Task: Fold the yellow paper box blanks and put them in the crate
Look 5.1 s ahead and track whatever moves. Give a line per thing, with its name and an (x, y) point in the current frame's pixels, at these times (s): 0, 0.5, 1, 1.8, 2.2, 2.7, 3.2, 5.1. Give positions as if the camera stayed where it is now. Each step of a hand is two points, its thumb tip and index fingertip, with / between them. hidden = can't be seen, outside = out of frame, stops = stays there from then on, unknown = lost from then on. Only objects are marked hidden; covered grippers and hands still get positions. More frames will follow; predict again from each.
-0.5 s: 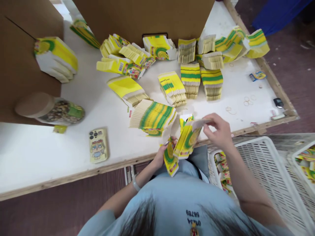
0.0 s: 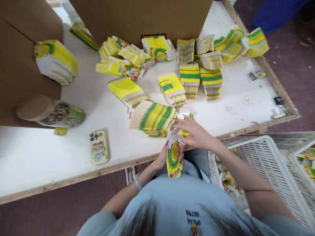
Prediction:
small bundle of yellow box blanks: (173, 158) (179, 158) (190, 128) stops
thick stack of yellow box blanks: (153, 116) (153, 116) (151, 117) (153, 125) (154, 132) (154, 137) (151, 139) (183, 170)
left hand: (169, 141)/(184, 151) (178, 138)/(193, 140) (185, 165)/(187, 164) (166, 141)/(156, 123) (162, 145)/(149, 126) (160, 148)/(148, 134) (157, 150)/(149, 140) (182, 158)/(195, 155)
right hand: (179, 136)/(171, 128) (188, 145)/(179, 141) (165, 126)/(163, 111) (153, 115)/(157, 104) (152, 125)/(149, 117) (153, 136)/(147, 126) (153, 137)/(145, 127) (192, 138)/(183, 126)

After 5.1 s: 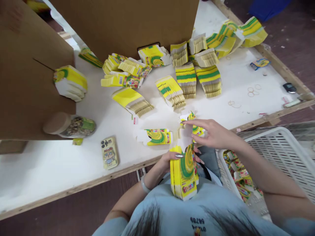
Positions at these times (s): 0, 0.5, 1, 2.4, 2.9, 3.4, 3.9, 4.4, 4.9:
thick stack of yellow box blanks: (184, 167) (181, 165) hidden (180, 167) (182, 168) (182, 163) (181, 163) (181, 161) (181, 166)
thin bunch of yellow box blanks: hidden hidden (198, 147) (208, 116) (208, 116) (208, 116) hidden hidden hidden
thin bunch of yellow box blanks: hidden hidden hidden hidden hidden (216, 130) (211, 119) stops
right hand: (190, 135)/(181, 125) (195, 152)/(186, 148) (212, 129)/(213, 125) (192, 145)/(189, 143) (192, 146)/(183, 144) (235, 114)/(239, 112) (194, 115)/(193, 99) (195, 141)/(190, 134) (220, 125)/(219, 119)

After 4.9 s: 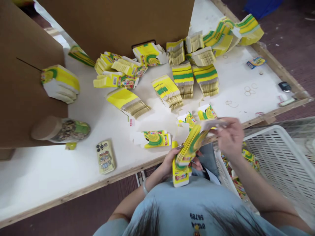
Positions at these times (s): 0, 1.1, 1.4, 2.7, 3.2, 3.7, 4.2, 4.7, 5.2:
thick stack of yellow box blanks: (180, 170) (183, 168) (183, 151) hidden hidden hidden hidden hidden hidden
stack of yellow box blanks: (153, 138) (153, 138) (153, 138) (143, 141) (145, 145) (149, 142) (147, 139) (173, 114) (148, 126)
left hand: (180, 148)/(199, 156) (185, 155)/(191, 162) unknown
right hand: (219, 127)/(218, 121) (192, 150)/(183, 146) (189, 147)/(189, 138) (148, 149)/(150, 140) (150, 150)/(149, 136) (155, 144)/(156, 136) (156, 143)/(152, 132) (170, 124)/(185, 109) (155, 134)/(154, 116)

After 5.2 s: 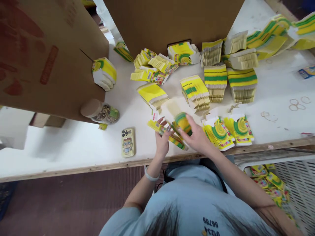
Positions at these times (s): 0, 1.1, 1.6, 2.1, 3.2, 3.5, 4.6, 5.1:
stack of yellow box blanks: (177, 121) (184, 148) (187, 157) (192, 155) (194, 159) (194, 160) (193, 159) hidden
left hand: (168, 127)/(164, 121) (180, 149)/(185, 134) (186, 156)/(200, 147) (192, 152)/(200, 145) (194, 156)/(202, 149) (195, 156)/(202, 149) (194, 152)/(199, 148) unknown
right hand: (180, 129)/(181, 112) (186, 143)/(181, 143) (195, 135)/(187, 117) (196, 133)/(192, 118) (205, 141)/(204, 129) (209, 142)/(207, 137) (204, 152)/(195, 149) (229, 122)/(225, 119)

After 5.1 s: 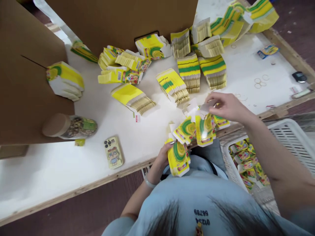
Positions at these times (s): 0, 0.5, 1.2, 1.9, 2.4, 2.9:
stack of yellow box blanks: hidden hidden (174, 150) (182, 153) (182, 158) (185, 155)
thin bunch of yellow box blanks: (205, 126) (234, 119) (212, 111) (222, 112) stops
right hand: (207, 113)/(203, 110) (223, 95)/(221, 93) (199, 118)/(206, 112) (182, 121)/(184, 118) (181, 129)/(179, 116) (180, 128)/(179, 118)

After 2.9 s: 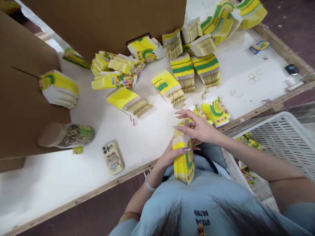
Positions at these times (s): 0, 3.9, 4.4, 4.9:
left hand: (187, 151)/(191, 142) (179, 152)/(191, 148) unknown
right hand: (177, 128)/(176, 118) (186, 116)/(179, 102) (192, 145)/(183, 140) (241, 100)/(243, 97)

